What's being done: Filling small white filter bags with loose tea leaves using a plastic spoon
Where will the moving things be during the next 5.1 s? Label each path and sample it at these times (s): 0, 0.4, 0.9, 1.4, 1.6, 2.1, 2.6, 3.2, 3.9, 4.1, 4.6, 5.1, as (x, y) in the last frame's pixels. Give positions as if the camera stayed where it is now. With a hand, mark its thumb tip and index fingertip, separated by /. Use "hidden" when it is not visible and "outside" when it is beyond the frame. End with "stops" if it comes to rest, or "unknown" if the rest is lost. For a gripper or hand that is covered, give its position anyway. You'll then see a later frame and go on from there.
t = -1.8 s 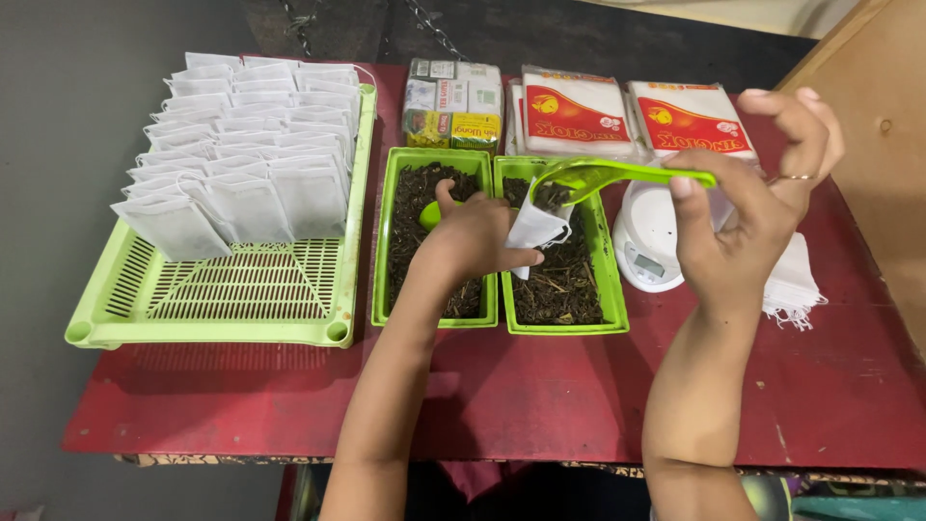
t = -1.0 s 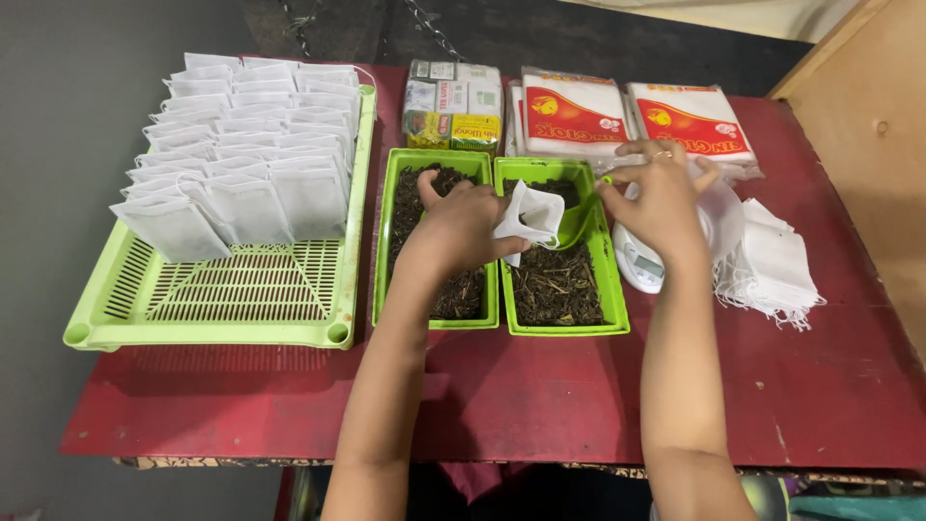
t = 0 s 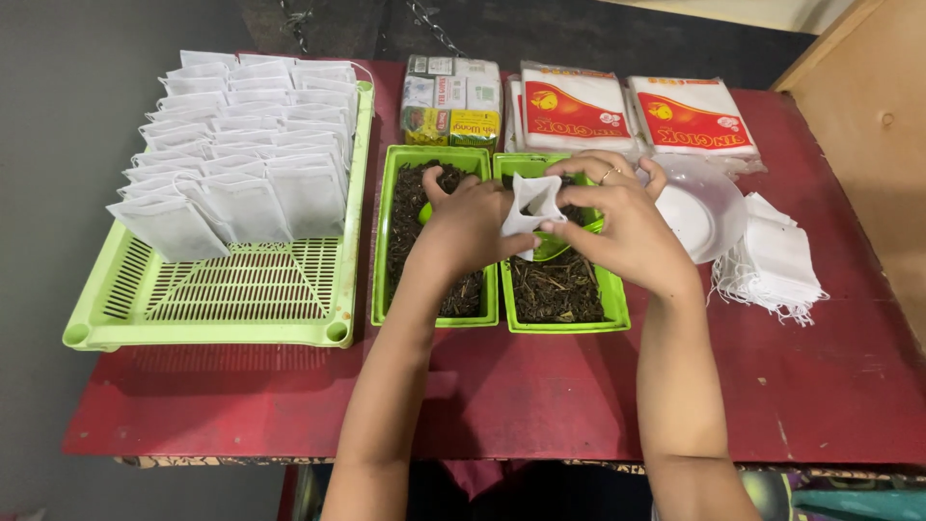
white filter bag: (531, 211) (537, 199) (543, 201) (551, 180) (560, 177) (551, 143) (546, 150) (571, 161) (573, 190) (570, 186) (554, 167) (533, 169)
left hand: (536, 243)/(508, 219) (532, 226)/(506, 210) (539, 247)/(511, 201) (546, 231)/(531, 191) (543, 230)/(529, 197) (541, 181)/(532, 177) (535, 164)/(526, 165) (552, 224)/(535, 204) (544, 233)/(531, 213) (559, 222)/(537, 200) (530, 185)/(523, 178) (500, 166)/(498, 169)
right hand: (546, 230)/(549, 217) (563, 232)/(562, 216) (562, 203)/(562, 198) (551, 203)/(552, 184) (563, 196)/(559, 188) (553, 195)/(553, 178) (543, 211)/(538, 193) (560, 217)/(550, 189) (545, 209)/(553, 170) (547, 194)/(540, 179) (556, 187)/(555, 185) (570, 175)/(568, 181)

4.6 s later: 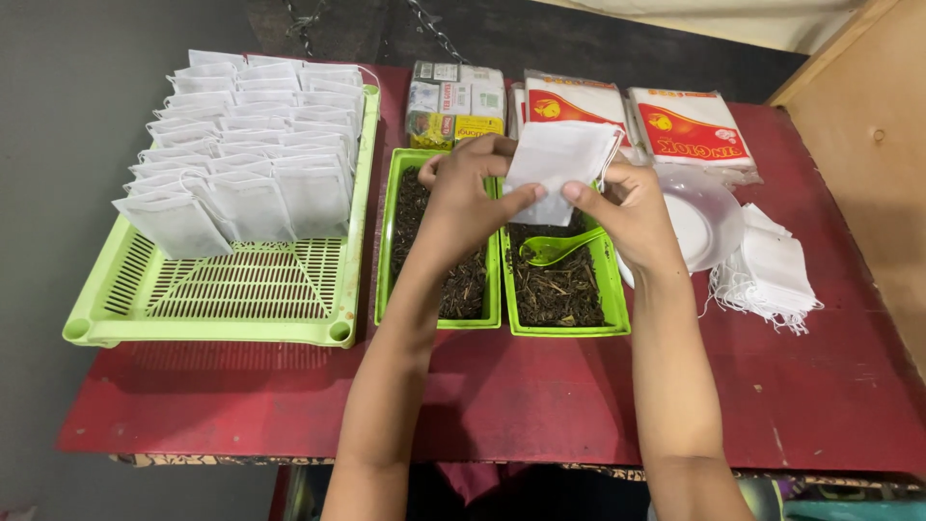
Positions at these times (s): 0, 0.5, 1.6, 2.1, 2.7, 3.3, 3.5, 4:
white filter bag: (558, 171) (538, 173) (580, 155) (647, 155) (702, 166) (695, 181) (693, 181) (688, 177)
left hand: (535, 188)/(528, 181) (506, 169)/(504, 171) (550, 162)/(546, 160) (616, 151)/(612, 149) (673, 158)/(669, 158) (663, 171)/(661, 164) (661, 172)/(657, 165) (651, 160)/(646, 156)
right hand: (560, 190)/(559, 189) (573, 180)/(571, 185) (609, 167)/(615, 163) (672, 169)/(677, 167) (728, 183)/(733, 180) (720, 198)/(723, 196) (719, 195)/(723, 192) (749, 195)/(747, 191)

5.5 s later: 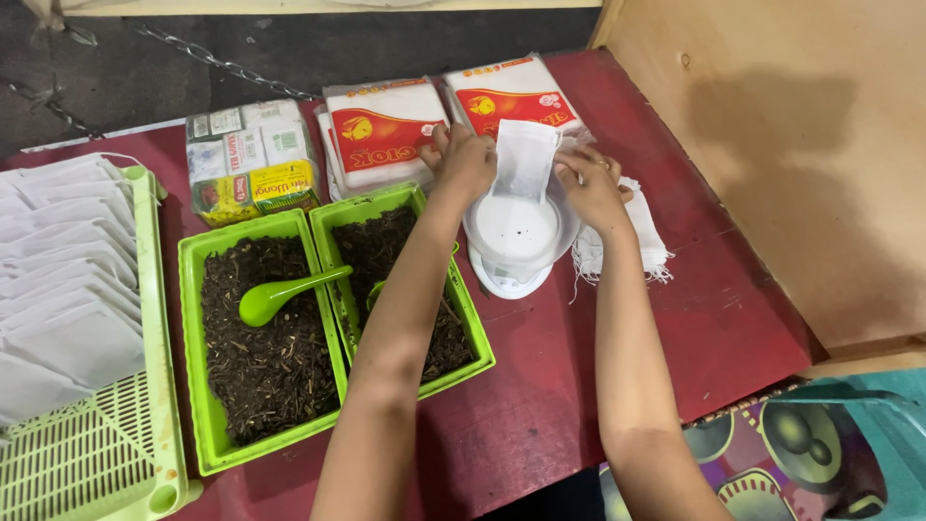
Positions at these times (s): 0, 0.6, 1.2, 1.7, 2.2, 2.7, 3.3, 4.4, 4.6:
white filter bag: (524, 161) (526, 161) (514, 161) (395, 183) (206, 246) outside outside outside outside
left hand: (493, 156)/(495, 154) (503, 158)/(499, 152) (486, 166)/(479, 158) (368, 179)/(362, 176) (188, 241)/(178, 237) outside outside outside outside
right hand: (561, 169)/(555, 159) (551, 171)/(553, 166) (555, 164)/(560, 159) (435, 183)/(441, 177) (266, 226)/(268, 216) (64, 332)/(72, 324) outside outside outside

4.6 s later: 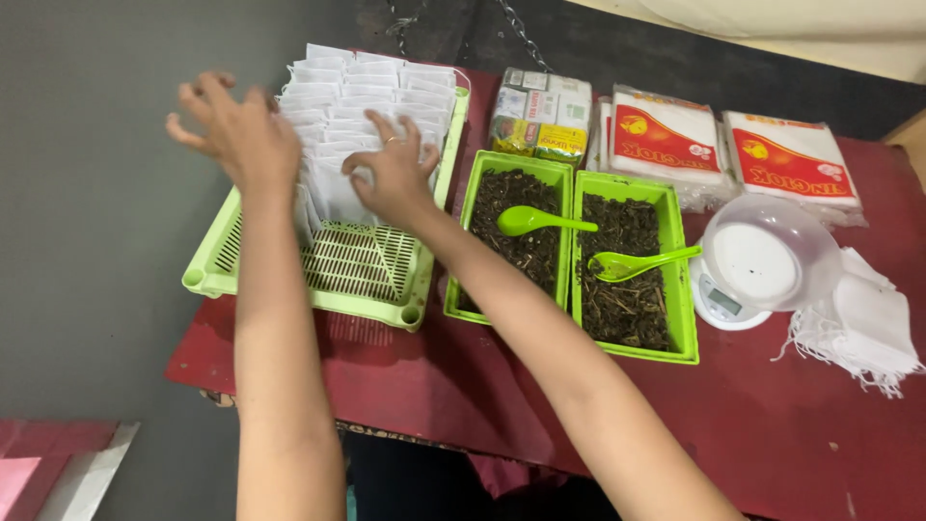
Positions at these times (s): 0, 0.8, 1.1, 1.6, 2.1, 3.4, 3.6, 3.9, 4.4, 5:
white filter bag: hidden (889, 312) (889, 312) (889, 312) (868, 291) (843, 197) (761, 161) (649, 125) (640, 143) (653, 212)
left hand: (264, 124)/(271, 115) (631, 147)/(633, 147) (723, 183)/(734, 184) (846, 260)/(839, 251) (838, 277)/(841, 269) (801, 178)/(782, 175) (710, 142)/(698, 133) (612, 120)/(618, 111) (608, 138)/(613, 129) (621, 176)/(610, 141)
right hand: (353, 179)/(343, 176) (671, 152)/(664, 144) (795, 175)/(788, 172) (898, 253)/(910, 238) (829, 300)/(839, 284) (846, 180)/(858, 150) (749, 189)/(791, 125) (625, 209)/(677, 119) (609, 195)/(657, 122) (642, 218)/(647, 221)

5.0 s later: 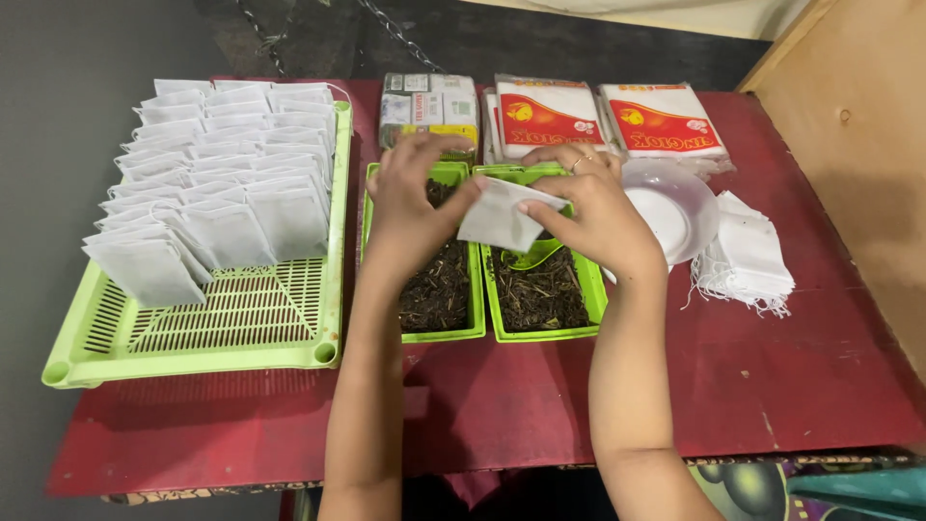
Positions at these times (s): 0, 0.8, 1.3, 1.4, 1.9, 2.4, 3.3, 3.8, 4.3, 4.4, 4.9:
white filter bag: (506, 214) (514, 228) (523, 232) (522, 229) (511, 226) (503, 234) (496, 204) (506, 212) (497, 220) (499, 229) (510, 226)
left hand: (483, 178)/(467, 144) (490, 216)/(495, 206) (505, 222)/(483, 184) (504, 222)/(480, 182) (497, 205)/(489, 202) (498, 208)/(506, 206) (474, 203)/(475, 193) (480, 204)/(483, 196) (512, 214)/(498, 195) (508, 212)/(493, 206) (516, 210)/(501, 195)
right hand: (521, 212)/(527, 214) (522, 215)/(523, 212) (514, 210)/(528, 208) (514, 205)/(528, 205) (518, 188)/(520, 192) (517, 219)/(504, 195) (528, 204)/(522, 173) (528, 194)/(530, 184) (522, 201)/(517, 195) (523, 199)/(518, 195) (522, 203)/(529, 191)

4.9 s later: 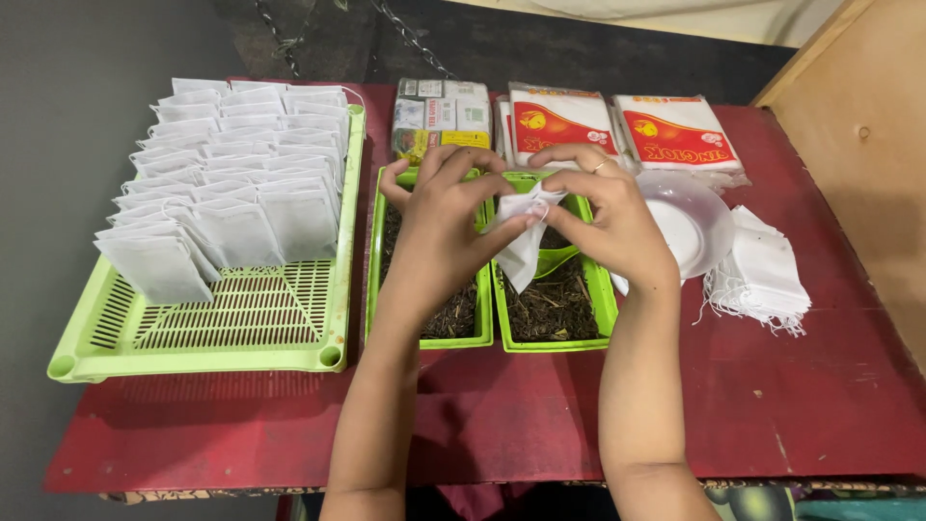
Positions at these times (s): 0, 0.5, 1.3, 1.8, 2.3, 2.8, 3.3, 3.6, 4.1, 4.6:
white filter bag: (522, 236) (526, 185) (535, 197) (523, 221) (523, 225) (545, 194) (513, 203) (507, 220) stops
left hand: (527, 220)/(512, 204) (507, 194)/(499, 197) (505, 199)/(497, 202) (525, 241)/(528, 208) (523, 235)/(512, 214) (526, 287)/(505, 196) (503, 230)/(499, 204) (478, 238)/(486, 221) (479, 243)/(480, 209) (485, 244)/(489, 213)
right hand: (533, 212)/(540, 201) (539, 216)/(549, 195) (542, 216)/(547, 196) (528, 223)/(548, 216) (535, 222)/(536, 194) (575, 169)/(584, 162) (550, 204)/(544, 171) (568, 220)/(558, 198) (578, 260)/(578, 245) (571, 235)/(577, 222)

